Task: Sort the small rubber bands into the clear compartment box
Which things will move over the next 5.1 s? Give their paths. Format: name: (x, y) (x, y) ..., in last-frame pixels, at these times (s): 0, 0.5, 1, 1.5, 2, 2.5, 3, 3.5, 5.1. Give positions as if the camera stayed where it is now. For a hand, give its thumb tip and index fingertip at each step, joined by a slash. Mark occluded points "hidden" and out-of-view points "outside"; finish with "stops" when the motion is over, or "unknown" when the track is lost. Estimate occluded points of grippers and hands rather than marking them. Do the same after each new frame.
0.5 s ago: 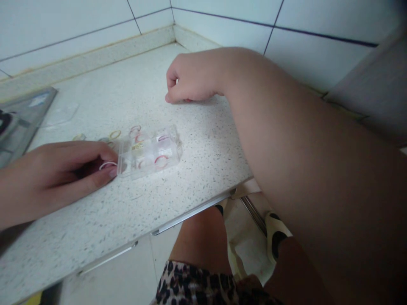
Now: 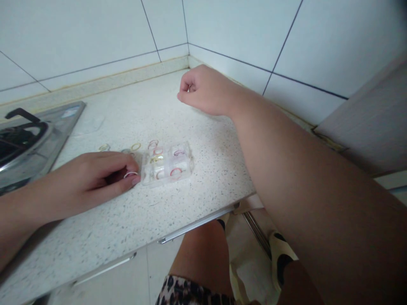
left hand: (135, 177)/(132, 180) (138, 177)/(132, 181) (138, 177)/(132, 181) (139, 177)/(133, 182) (139, 175)/(134, 181) (140, 174)/(134, 181) (142, 173)/(136, 176) (132, 160)/(136, 164) unknown
right hand: (182, 97)/(185, 102) (184, 84)/(188, 89) (187, 83)/(188, 87) (187, 86)/(190, 91) (187, 88)/(189, 92) (188, 90)/(190, 95) (193, 103)/(193, 106) (196, 111)/(196, 108) (204, 128)/(208, 119)

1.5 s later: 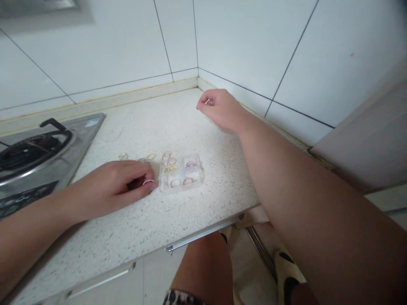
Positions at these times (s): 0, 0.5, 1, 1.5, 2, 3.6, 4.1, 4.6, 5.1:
pale pink rubber band: (149, 182) (149, 182) (150, 181) (152, 178) hidden hidden hidden hidden (157, 180)
left hand: (154, 185)/(148, 189) (155, 183)/(148, 188) (155, 182)/(148, 188) (157, 181)/(150, 184) (151, 169)/(151, 173) unknown
right hand: (198, 106)/(200, 110) (198, 108)/(200, 110) (199, 109)/(200, 113) (203, 120)/(202, 121) (205, 126)/(204, 123) (212, 142)/(216, 134) (209, 142)/(210, 135) (209, 131)/(208, 135) (201, 103)/(197, 107)

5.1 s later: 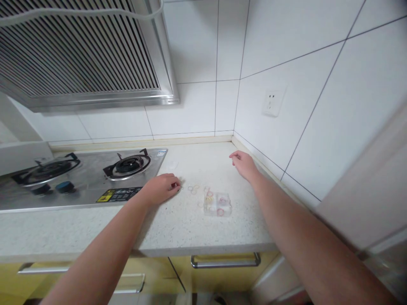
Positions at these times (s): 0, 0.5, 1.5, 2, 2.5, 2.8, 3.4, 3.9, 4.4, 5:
pale green rubber band: (182, 181) (179, 186) (187, 175) (208, 171) (207, 171) (207, 174) (210, 178) (213, 181) (215, 189) (217, 197)
left hand: (179, 187)/(179, 189) (177, 186)/(179, 187) (187, 173)/(186, 174) (208, 169)/(207, 174) (205, 171)/(205, 175) (206, 172)/(206, 176) (208, 179)/(209, 181) (204, 182)/(207, 184) (204, 189)/(207, 187) (204, 189)/(207, 189)
right hand: (234, 159)/(230, 159) (227, 164)/(223, 162) (218, 166)/(215, 165) (209, 171)/(207, 172) (208, 171)/(207, 173) (208, 173)/(210, 175) (211, 179)/(214, 179) (213, 181)/(215, 181) (215, 188)/(216, 190) (217, 195)/(219, 196)

